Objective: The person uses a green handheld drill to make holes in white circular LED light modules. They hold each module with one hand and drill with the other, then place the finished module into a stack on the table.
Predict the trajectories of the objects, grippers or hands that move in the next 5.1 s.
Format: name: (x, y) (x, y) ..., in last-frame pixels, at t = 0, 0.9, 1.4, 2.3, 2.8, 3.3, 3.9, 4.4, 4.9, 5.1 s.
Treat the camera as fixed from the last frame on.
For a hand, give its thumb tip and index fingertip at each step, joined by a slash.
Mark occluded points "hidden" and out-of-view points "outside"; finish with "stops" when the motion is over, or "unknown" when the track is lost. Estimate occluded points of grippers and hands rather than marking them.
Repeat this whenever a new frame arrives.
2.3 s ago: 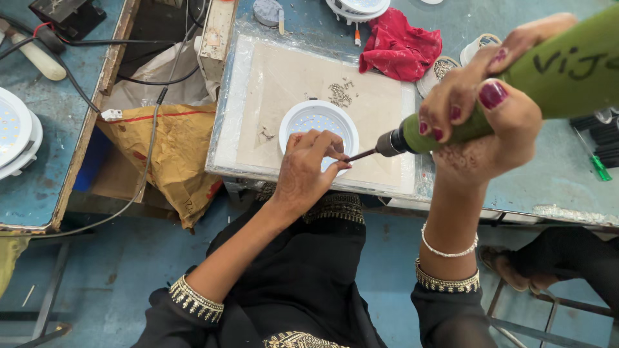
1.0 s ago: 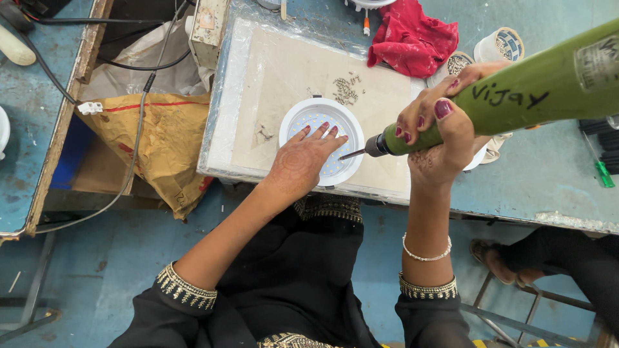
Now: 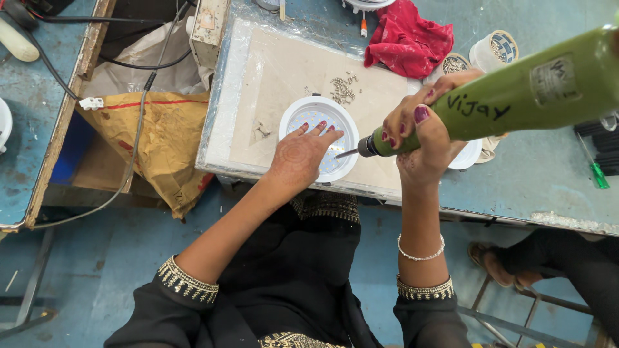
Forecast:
green electric screwdriver drill: (488, 104) outside (599, 71) (602, 81) (588, 63) (555, 50) (603, 28) (608, 29) outside outside
left hand: (311, 156)/(339, 130) (349, 92)/(348, 90) (351, 93)/(351, 92) (365, 91)/(363, 78) (334, 152)/(340, 144) (324, 163)/(320, 139) (323, 161)/(322, 150) (324, 164)/(322, 147) (310, 144)/(275, 111) (301, 136)/(286, 116)
right hand: (422, 109)/(438, 98) (537, 81)/(555, 55) (520, 92)/(525, 71) (528, 100)/(529, 79) outside/(523, 75) outside/(484, 46) outside/(501, 47) outside/(522, 59) outside/(540, 72) outside/(532, 71)

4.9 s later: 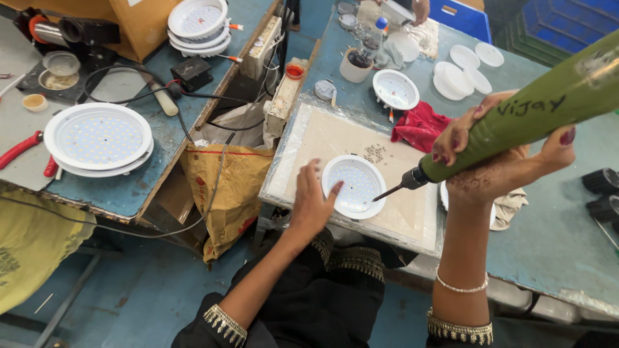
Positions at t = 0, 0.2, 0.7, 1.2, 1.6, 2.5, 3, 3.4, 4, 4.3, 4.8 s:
green electric screwdriver drill: (527, 111) (523, 117) (513, 118) (491, 151) (479, 145) (448, 123) (448, 121) (449, 119) (433, 142) (426, 131) (431, 133)
white circular LED light module: (353, 187) (356, 191) (348, 204) (345, 205) (345, 206) (346, 204) (347, 203) (348, 202) (359, 197) (356, 193) (354, 192)
left hand: (345, 186)/(323, 161) (336, 186)/(326, 172) (343, 181)/(338, 178) (344, 185)/(338, 175) (341, 183)/(336, 175) (339, 181)/(337, 173) (340, 180)/(338, 173) (342, 181)/(340, 162) (343, 175)/(349, 169) (350, 191)/(352, 176) (349, 190)/(350, 177)
right hand: (588, 152)/(486, 129) (580, 152)/(484, 131) (554, 150)/(476, 130) (531, 184)/(463, 149) (518, 169)/(451, 147) (485, 146)/(418, 123) (490, 146)/(422, 121) (493, 136)/(429, 115) (470, 135)/(443, 130) (465, 121)/(439, 117) (468, 120)/(442, 115)

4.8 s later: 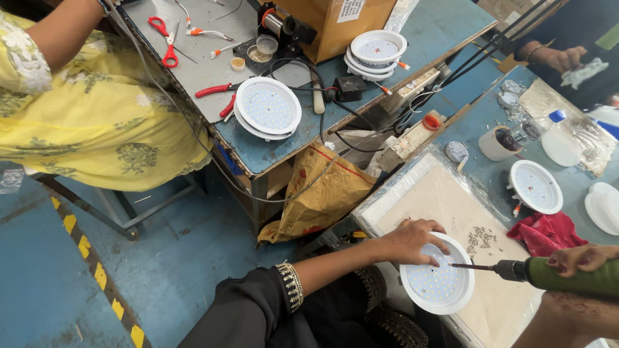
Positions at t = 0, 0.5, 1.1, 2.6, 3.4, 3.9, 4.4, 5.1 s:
green electric screwdriver drill: (571, 276) (575, 273) (581, 269) outside outside outside (614, 269) (611, 265)
left hand: (436, 269)/(444, 258) (442, 274)/(444, 267) (441, 272)/(442, 266) (443, 254)/(442, 235) (441, 249)/(429, 242) stops
right hand: outside/(598, 267) outside/(596, 262) outside/(590, 261) outside outside/(589, 259) outside/(571, 253) outside/(567, 249) outside/(564, 248)

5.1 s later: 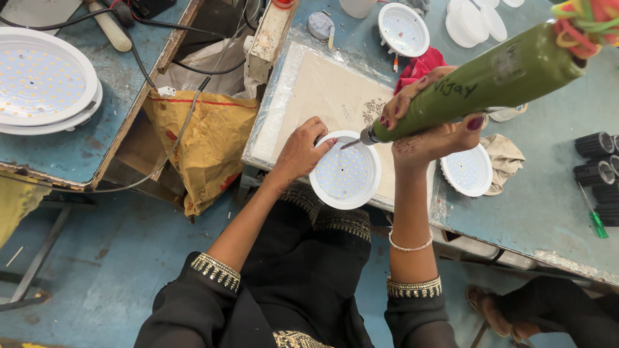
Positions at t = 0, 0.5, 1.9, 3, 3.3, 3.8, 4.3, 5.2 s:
green electric screwdriver drill: (469, 87) (547, 91) (600, 115) (540, 124) (507, 119) (495, 119) (491, 121) (500, 125)
left hand: (334, 140)/(324, 140) (338, 137)/(325, 138) (369, 156)/(364, 149) (349, 156)/(335, 126) (331, 135)/(318, 137) (330, 132)/(319, 137) stops
right hand: (489, 115)/(429, 89) (590, 131)/(505, 90) outside/(522, 121) (589, 162)/(497, 116) (538, 140)/(476, 108) (523, 144)/(463, 111) (517, 148)/(459, 112) (518, 155)/(463, 111)

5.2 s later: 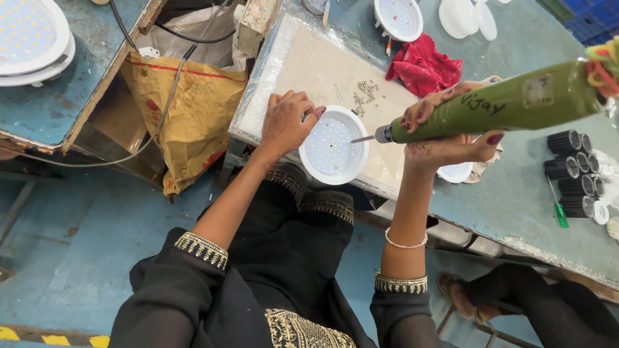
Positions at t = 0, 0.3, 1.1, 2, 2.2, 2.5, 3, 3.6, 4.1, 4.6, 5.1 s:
green electric screwdriver drill: (493, 106) (490, 98) (480, 95) (509, 85) (522, 85) (524, 91) (519, 102) (450, 102) (440, 101) (429, 112) (458, 102)
right hand: (507, 136)/(460, 91) (509, 124)/(457, 89) (498, 119)/(446, 86) (534, 111)/(472, 78) (556, 117)/(488, 81) (563, 123)/(482, 90) (562, 136)/(472, 101) (471, 131)/(406, 97) (456, 131)/(397, 98) (445, 141)/(387, 108) (473, 140)/(413, 94)

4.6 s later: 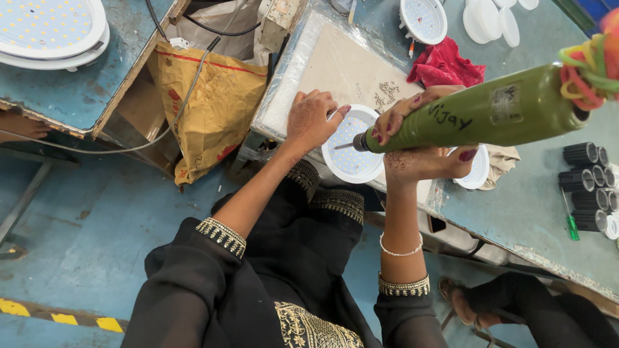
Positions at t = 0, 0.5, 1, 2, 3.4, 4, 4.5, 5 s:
green electric screwdriver drill: (464, 116) (495, 107) (600, 97) (617, 137) (556, 207) (599, 243) (607, 246) (602, 242)
white circular LED light module: (355, 144) (357, 141) (355, 145) (355, 145) (356, 119) (405, 105) stops
left hand: (348, 109)/(336, 116) (348, 109)/(336, 115) (350, 112)/(332, 119) (380, 71)/(380, 68) (326, 99)/(316, 95) (425, 81)/(421, 76) (464, 99)/(465, 100) (457, 94)/(461, 95)
right hand: (479, 146)/(419, 110) (509, 146)/(447, 96) outside/(557, 94) outside/(558, 138) (590, 243)/(509, 201) outside/(551, 241) outside/(551, 228) outside/(546, 223)

